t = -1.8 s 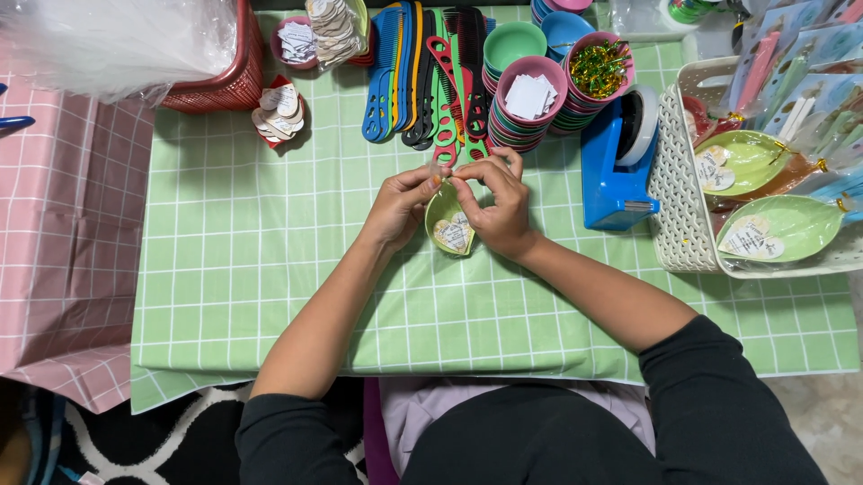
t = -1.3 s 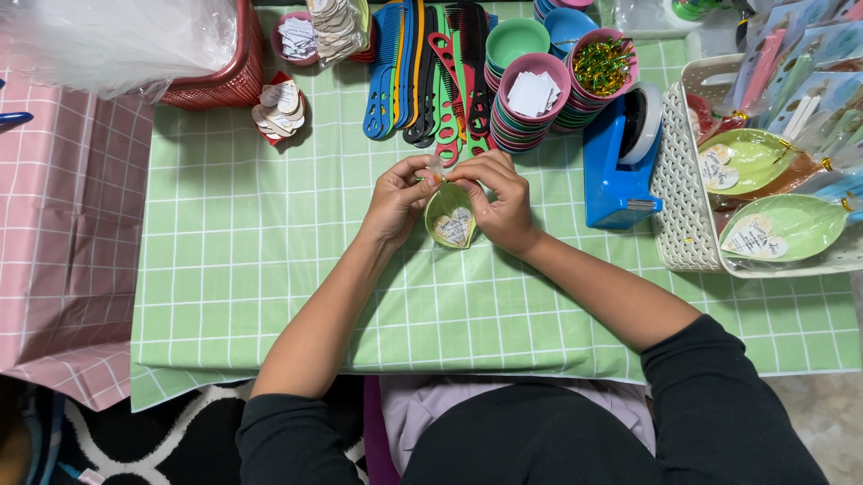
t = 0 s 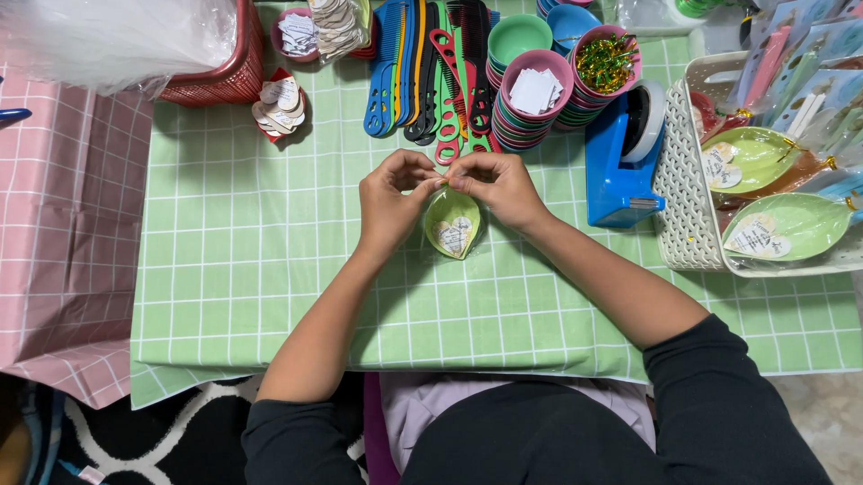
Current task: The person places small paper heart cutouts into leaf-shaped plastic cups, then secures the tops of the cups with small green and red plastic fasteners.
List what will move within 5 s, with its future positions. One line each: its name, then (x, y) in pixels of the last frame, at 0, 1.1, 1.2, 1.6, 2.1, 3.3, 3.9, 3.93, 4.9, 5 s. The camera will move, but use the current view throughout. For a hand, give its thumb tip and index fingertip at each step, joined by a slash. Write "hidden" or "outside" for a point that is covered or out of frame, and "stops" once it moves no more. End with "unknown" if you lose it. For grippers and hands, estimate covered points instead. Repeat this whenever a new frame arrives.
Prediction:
green leaf dish wrapped in clear plastic: (450, 224) (449, 216) (452, 217) (460, 215) (439, 190) (451, 217) (451, 227) (451, 227) (454, 210) (454, 211)
left hand: (443, 180)/(433, 162) (444, 178)/(433, 164) (445, 177)/(441, 167) (454, 184)/(460, 181) (469, 188)/(479, 182) (458, 183)/(460, 174) (459, 187)/(458, 184) (458, 187)/(458, 185) (438, 164)/(437, 165) (435, 162)/(432, 164)
right hand: (442, 181)/(443, 172) (448, 172)/(450, 162) (449, 169)/(452, 159) (450, 166)/(453, 155) (462, 150)/(464, 141) (451, 168)/(452, 162) (445, 169)/(444, 165) (444, 169)/(445, 165) (437, 177)/(439, 144) (437, 177)/(441, 145)

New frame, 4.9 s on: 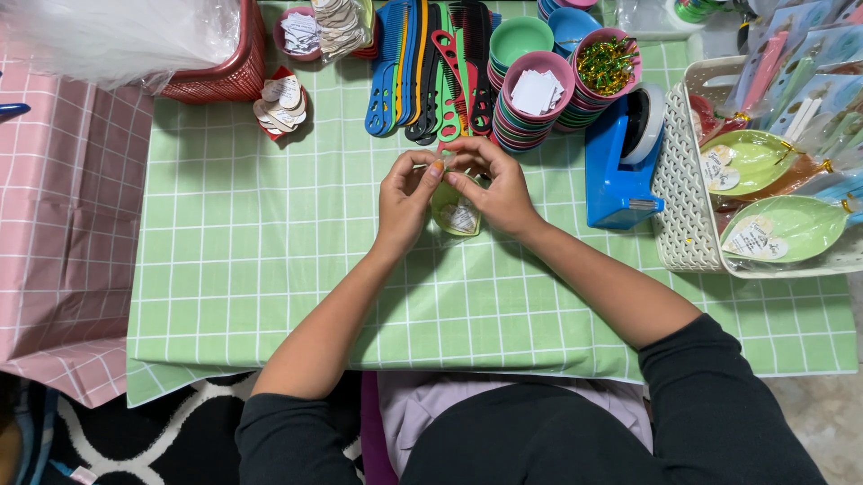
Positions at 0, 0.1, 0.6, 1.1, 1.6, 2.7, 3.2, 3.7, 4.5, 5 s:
green leaf dish wrapped in clear plastic: (456, 209) (456, 209) (455, 214) (452, 208) (451, 217) (465, 203) (768, 122) (762, 76) (722, 100) (722, 100)
left hand: (440, 162)/(439, 164) (437, 160)/(434, 162) (430, 163)/(428, 169) (436, 162)/(435, 156) (456, 175)/(457, 165) (454, 179)/(451, 156) (457, 182)/(463, 175) (459, 185)/(469, 183) (467, 207)/(469, 189) (373, 137)/(368, 118)
right hand: (439, 175)/(442, 142) (440, 175)/(443, 143) (443, 178)/(447, 151) (444, 175)/(450, 154) (455, 157)/(457, 160) (461, 162)/(477, 145) (857, 77)/outside (811, 29)/(824, 28) (506, 252)/(518, 180) (475, 285)/(470, 214)

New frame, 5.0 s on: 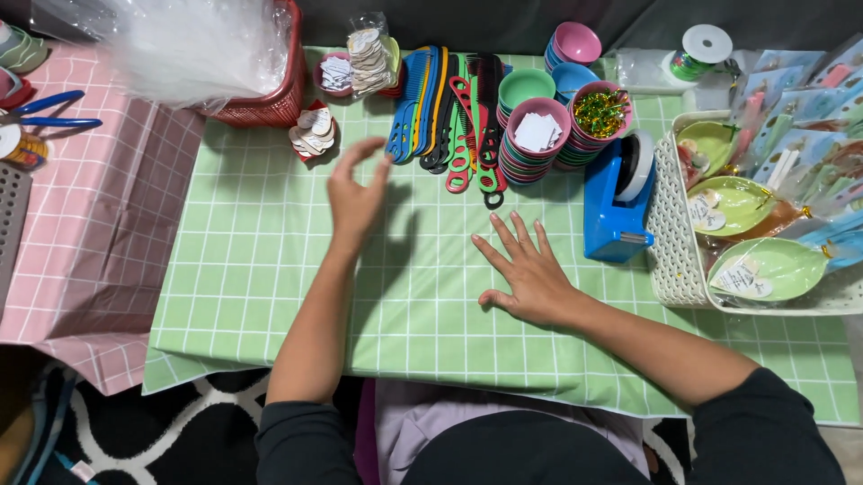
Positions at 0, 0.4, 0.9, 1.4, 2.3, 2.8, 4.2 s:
small clear plastic bag: hidden hidden hidden (137, 51) (510, 296) (505, 284) (504, 283)
clear packet of paper hearts: (368, 59) (368, 59) (368, 59) (368, 59) (368, 59) (368, 59) (379, 78)
left hand: (389, 163)/(386, 146) (213, 126)/(194, 101) (153, 82)/(180, 94) (93, 63)/(116, 51) (492, 249)/(495, 230) (438, 191)/(440, 179) (356, 119)/(386, 92)
right hand: (473, 303)/(473, 238) (476, 297)/(472, 236) (476, 296)/(473, 236) (477, 295)/(472, 235) (501, 257)/(512, 215) (514, 242)/(501, 223) (510, 249)/(492, 245)

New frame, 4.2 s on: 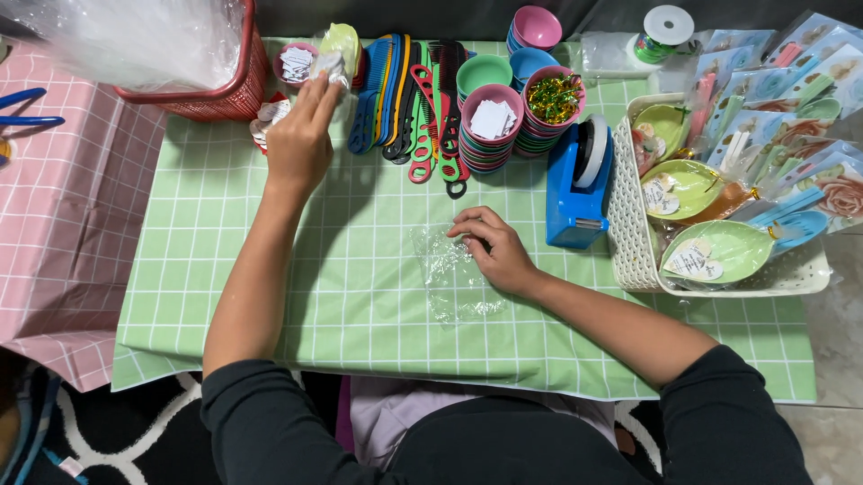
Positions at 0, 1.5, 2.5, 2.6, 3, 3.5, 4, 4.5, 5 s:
clear packet of paper hearts: (328, 70) (329, 126) (329, 126) (329, 126) (329, 126) (336, 120) (340, 74) stops
stack of leaf-shaped dishes: (345, 57) (346, 52) (318, 166) (316, 191) (319, 200) (326, 207) (326, 207) (326, 199) (337, 148)
light green leaf-shaped dish: (341, 47) (343, 42) (311, 160) (310, 184) (316, 196) (322, 204) (322, 204) (322, 190) (335, 143)
left hand: (309, 113)/(336, 84) (337, 78)/(341, 73) (319, 189)/(320, 196) (316, 212)/(317, 217) (337, 206)/(309, 172) (348, 168)/(339, 117) (328, 110)/(340, 92) (352, 193)/(307, 132) (347, 180)/(329, 141)

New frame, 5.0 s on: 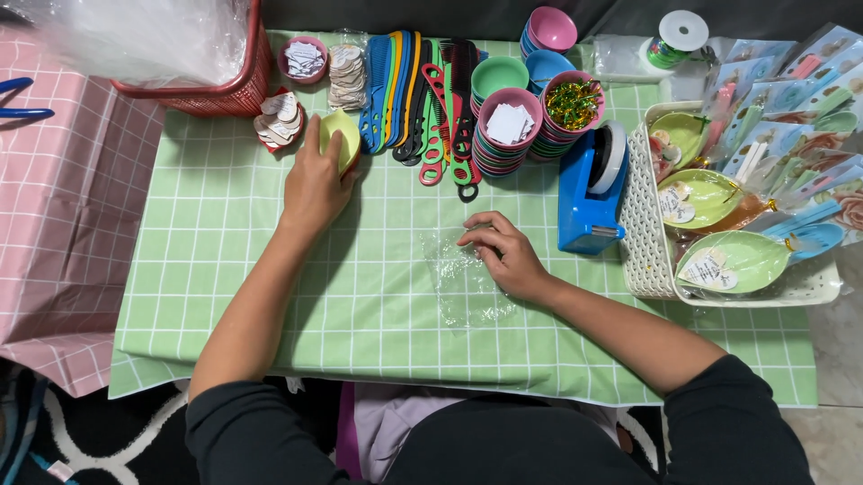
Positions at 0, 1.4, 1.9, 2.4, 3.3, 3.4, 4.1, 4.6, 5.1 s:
stack of leaf-shaped dishes: (340, 144) (331, 124) (327, 130) stops
light green leaf-shaped dish: (338, 139) (327, 115) (462, 203) (394, 188) (389, 205) stops
white paper heart tag: hidden hidden hidden hidden (285, 114) (283, 115) (280, 112) (388, 176) (397, 196)
left hand: (353, 178)/(334, 137) (342, 145)/(334, 145) (431, 214)/(436, 213) (416, 207)/(410, 214) (270, 125)/(285, 130) (278, 125)/(283, 130) (267, 121)/(272, 114) (380, 190)/(398, 179) (388, 204)/(401, 178)

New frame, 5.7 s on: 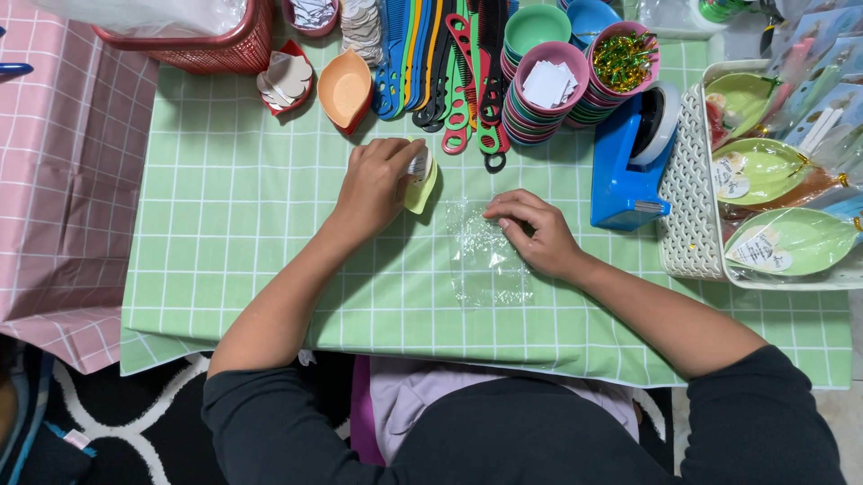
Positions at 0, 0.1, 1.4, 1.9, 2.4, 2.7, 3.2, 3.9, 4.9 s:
small clear plastic bag: (489, 256) (489, 257) (483, 262) (391, 180) (381, 159) (363, 161) (406, 220) (427, 238) (394, 211)
light green leaf-shaped dish: (421, 182) (419, 180) (421, 160) (421, 160) (421, 160) (424, 160) (463, 130) (435, 134) (410, 159)
white paper heart tag: (418, 166) (417, 170) (420, 165) (420, 165) (420, 165) (421, 165) (459, 132) (432, 140) (407, 167)
left hand: (404, 177)/(423, 148) (406, 180)/(424, 156) (475, 218)/(477, 203) (366, 125)/(341, 125) (329, 118)/(323, 138) (311, 117)/(304, 134) (388, 166)/(385, 169) (418, 184)/(411, 181) (401, 145)/(387, 132)
right hand: (502, 219)/(485, 215) (503, 219)/(485, 215) (499, 227)/(504, 197) (494, 221)/(488, 209) (462, 173)/(457, 162) (439, 146)/(450, 149) (487, 115)/(481, 109) (463, 122)/(457, 97) (427, 149)/(420, 115)

